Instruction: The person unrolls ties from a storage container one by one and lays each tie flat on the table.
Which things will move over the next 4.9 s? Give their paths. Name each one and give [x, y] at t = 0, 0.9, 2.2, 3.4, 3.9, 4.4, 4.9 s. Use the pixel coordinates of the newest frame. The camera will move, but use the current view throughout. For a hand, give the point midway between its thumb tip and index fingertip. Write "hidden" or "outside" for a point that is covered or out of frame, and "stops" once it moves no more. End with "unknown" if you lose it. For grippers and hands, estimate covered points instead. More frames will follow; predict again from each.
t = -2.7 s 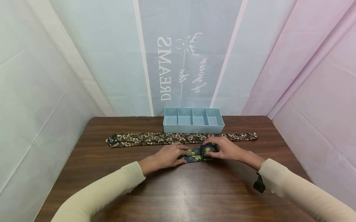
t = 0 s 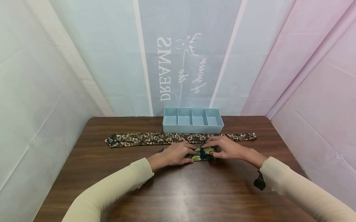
blue tie with green floral pattern: [199, 154] [196, 155] [187, 154] [190, 155] [192, 155] [191, 154] [188, 154]
left hand: [198, 159] [194, 160] [179, 159] [195, 155] [196, 157] [193, 157] [189, 156]

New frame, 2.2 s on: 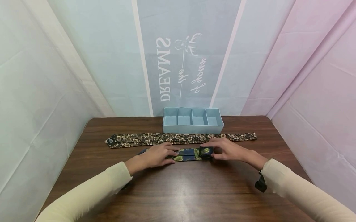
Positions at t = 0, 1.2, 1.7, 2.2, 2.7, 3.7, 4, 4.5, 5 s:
blue tie with green floral pattern: [187, 154] [190, 155] [192, 156] [191, 155] [188, 155] [184, 155] [183, 154] [190, 156] [195, 156]
left hand: [179, 159] [195, 156] [196, 157] [194, 157] [189, 157] [182, 157] [181, 157] [196, 157] [198, 159]

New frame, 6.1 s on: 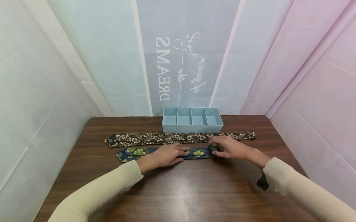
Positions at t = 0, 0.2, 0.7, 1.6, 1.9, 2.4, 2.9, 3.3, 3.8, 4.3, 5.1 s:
blue tie with green floral pattern: [188, 154] [187, 154] [184, 153] [180, 152] [184, 152] [173, 153] [166, 153] [166, 153] [167, 152] [167, 152] [170, 152]
left hand: [189, 158] [187, 157] [183, 156] [180, 156] [186, 154] [201, 154] [203, 155] [203, 155] [202, 156] stops
right hand: [214, 150] [214, 150] [218, 150] [220, 148] [220, 148] [220, 149] [220, 148] [223, 148] [229, 148] [236, 147] [240, 149]

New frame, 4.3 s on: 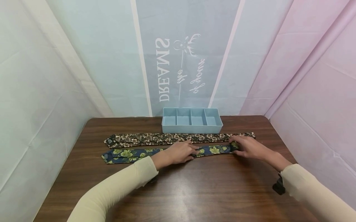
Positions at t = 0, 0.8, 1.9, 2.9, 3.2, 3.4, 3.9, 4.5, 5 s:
blue tie with green floral pattern: [167, 153] [170, 153] [173, 152] [173, 152] [173, 152] [173, 152] [174, 152] stops
left hand: [200, 157] [198, 157] [220, 156] [218, 156] stops
right hand: [235, 148] [239, 149] [239, 149] [245, 148] [247, 149] [248, 148] [251, 148] [253, 148] [257, 147]

